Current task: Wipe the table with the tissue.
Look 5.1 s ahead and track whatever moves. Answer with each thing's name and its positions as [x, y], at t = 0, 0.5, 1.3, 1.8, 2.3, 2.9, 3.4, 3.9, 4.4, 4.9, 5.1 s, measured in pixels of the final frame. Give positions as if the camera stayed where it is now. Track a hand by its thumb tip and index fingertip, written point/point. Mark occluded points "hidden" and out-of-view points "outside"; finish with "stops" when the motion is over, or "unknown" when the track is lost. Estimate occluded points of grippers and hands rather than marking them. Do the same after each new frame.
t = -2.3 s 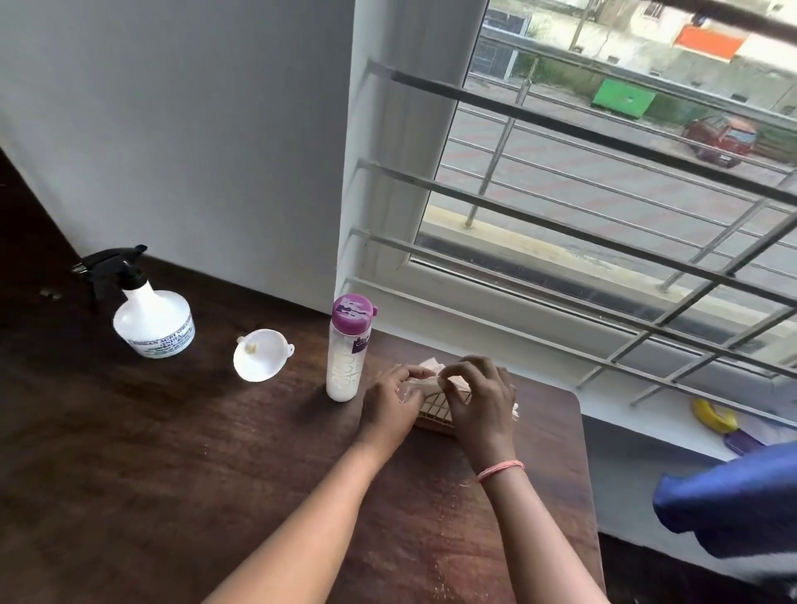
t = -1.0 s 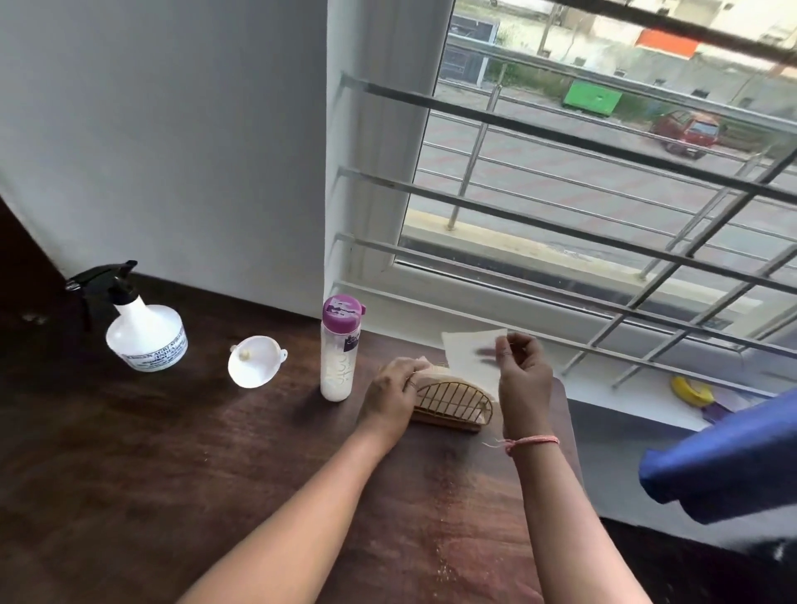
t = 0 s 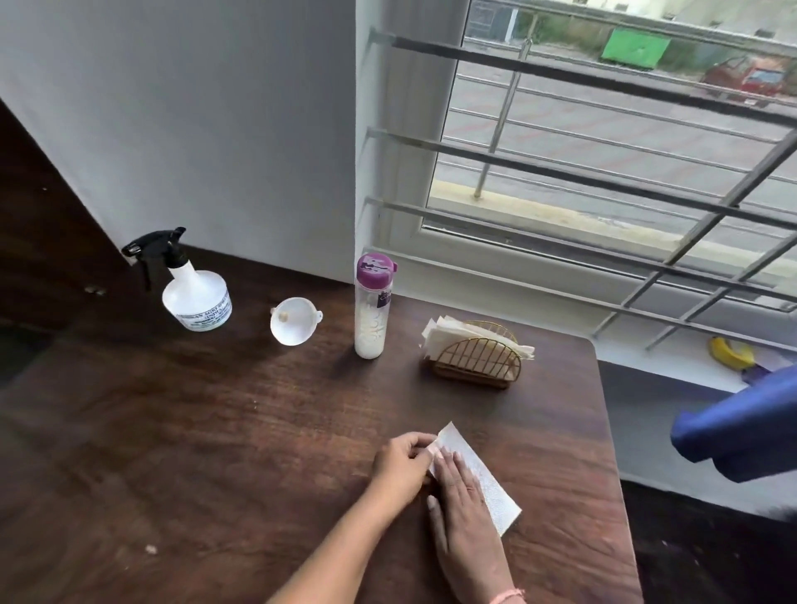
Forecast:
white paper tissue: [479, 479] [495, 479] [412, 434] [391, 405] [561, 516] [506, 511] [276, 408] [144, 382] [163, 410] [180, 421] [191, 414]
left hand: [431, 452]/[443, 446] [411, 436]/[419, 427] [383, 412]/[391, 406] [350, 405]/[359, 402] [327, 400]/[336, 397] [267, 381]/[277, 379] [176, 371]/[185, 369] [85, 381]/[95, 376] [148, 414]/[153, 381] [164, 420]/[173, 406] [136, 408]/[142, 392]
right hand: [429, 492]/[435, 454] [423, 444]/[446, 411] [382, 479]/[406, 445] [352, 446]/[390, 413] [505, 514]/[566, 525] [442, 516]/[512, 518] [220, 458]/[288, 416] [74, 445]/[152, 388] [185, 435]/[175, 393] [192, 455]/[172, 414] [197, 435]/[186, 421]

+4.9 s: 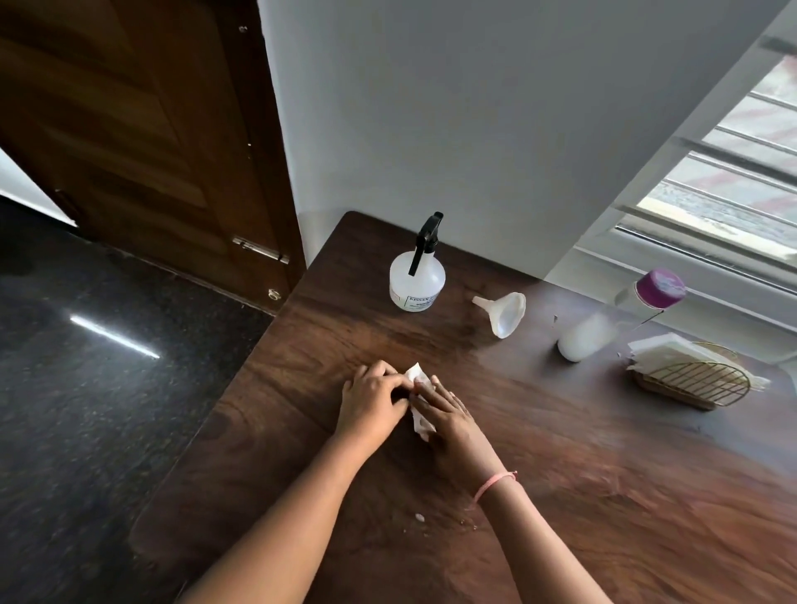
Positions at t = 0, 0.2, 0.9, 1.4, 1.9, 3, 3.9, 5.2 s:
white paper tissue: [420, 401] [427, 395] [367, 364] [361, 431] [511, 444] [615, 497] outside [695, 469]
left hand: [409, 399]/[413, 386] [387, 384]/[391, 370] [301, 350]/[311, 340] [338, 362]/[348, 356] [343, 401]/[354, 394] [393, 482]/[411, 478] [415, 477]/[433, 477] [449, 381]/[465, 380]
right hand: [430, 433]/[410, 393] [434, 416]/[424, 401] [328, 414]/[340, 369] [322, 504]/[334, 442] [449, 478]/[479, 432] [545, 511]/[577, 469] outside/[705, 578] [614, 449]/[662, 439]

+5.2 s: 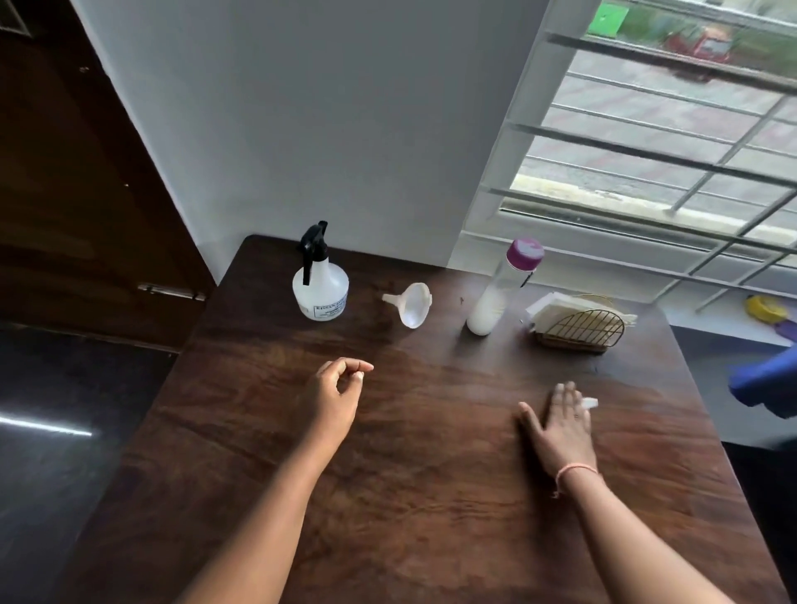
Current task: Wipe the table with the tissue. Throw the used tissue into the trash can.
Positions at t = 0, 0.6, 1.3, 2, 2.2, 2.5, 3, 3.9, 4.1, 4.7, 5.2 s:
white paper tissue: [588, 403] [513, 366] [366, 380] [404, 389] [397, 398] [403, 357] hidden hidden hidden hidden hidden
left hand: [358, 376]/[372, 372] [333, 359]/[344, 355] [269, 366]/[280, 361] [249, 388]/[262, 382] [262, 384]/[273, 375] [252, 378]/[264, 371] [265, 380]/[276, 373] [178, 462]/[193, 448] [190, 477]/[203, 462] [428, 487]/[442, 482] [718, 548]/[718, 534]
right hand: [521, 403]/[563, 386] [463, 387]/[493, 359] [319, 438]/[341, 386] [407, 397]/[404, 383] [406, 412]/[396, 409] [415, 358]/[403, 354] [370, 408]/[363, 386] [233, 599]/[225, 545] outside/[254, 588] outside/[559, 591] [701, 551]/[719, 533]

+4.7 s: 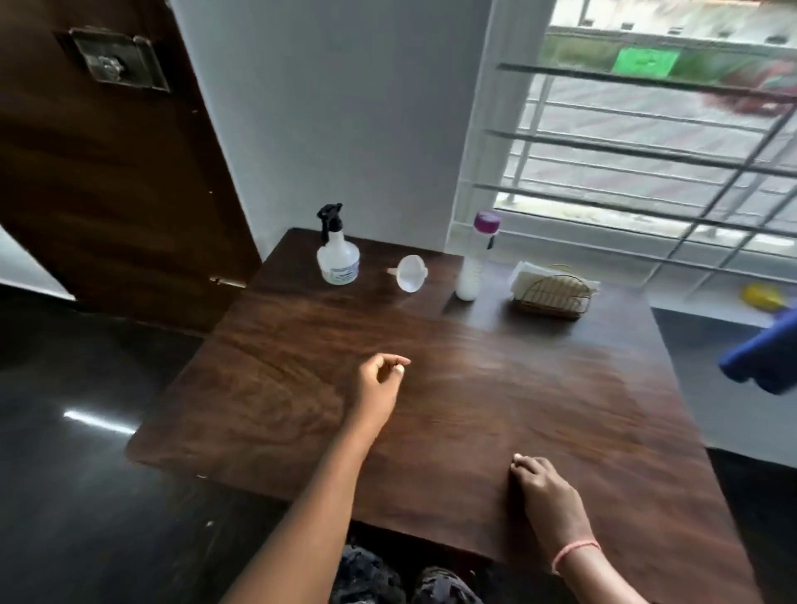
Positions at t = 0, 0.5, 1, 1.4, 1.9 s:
white paper tissue: hidden hidden hidden [794, 441] [728, 428]
left hand: [398, 369]/[408, 366] [632, 432]/[636, 425] [738, 414]/[729, 416] outside/[787, 436] [730, 448]/[695, 435]
right hand: [527, 500]/[512, 486] [625, 442]/[640, 427] [732, 427]/[741, 409] [790, 441]/[785, 438] [734, 434]/[730, 422]

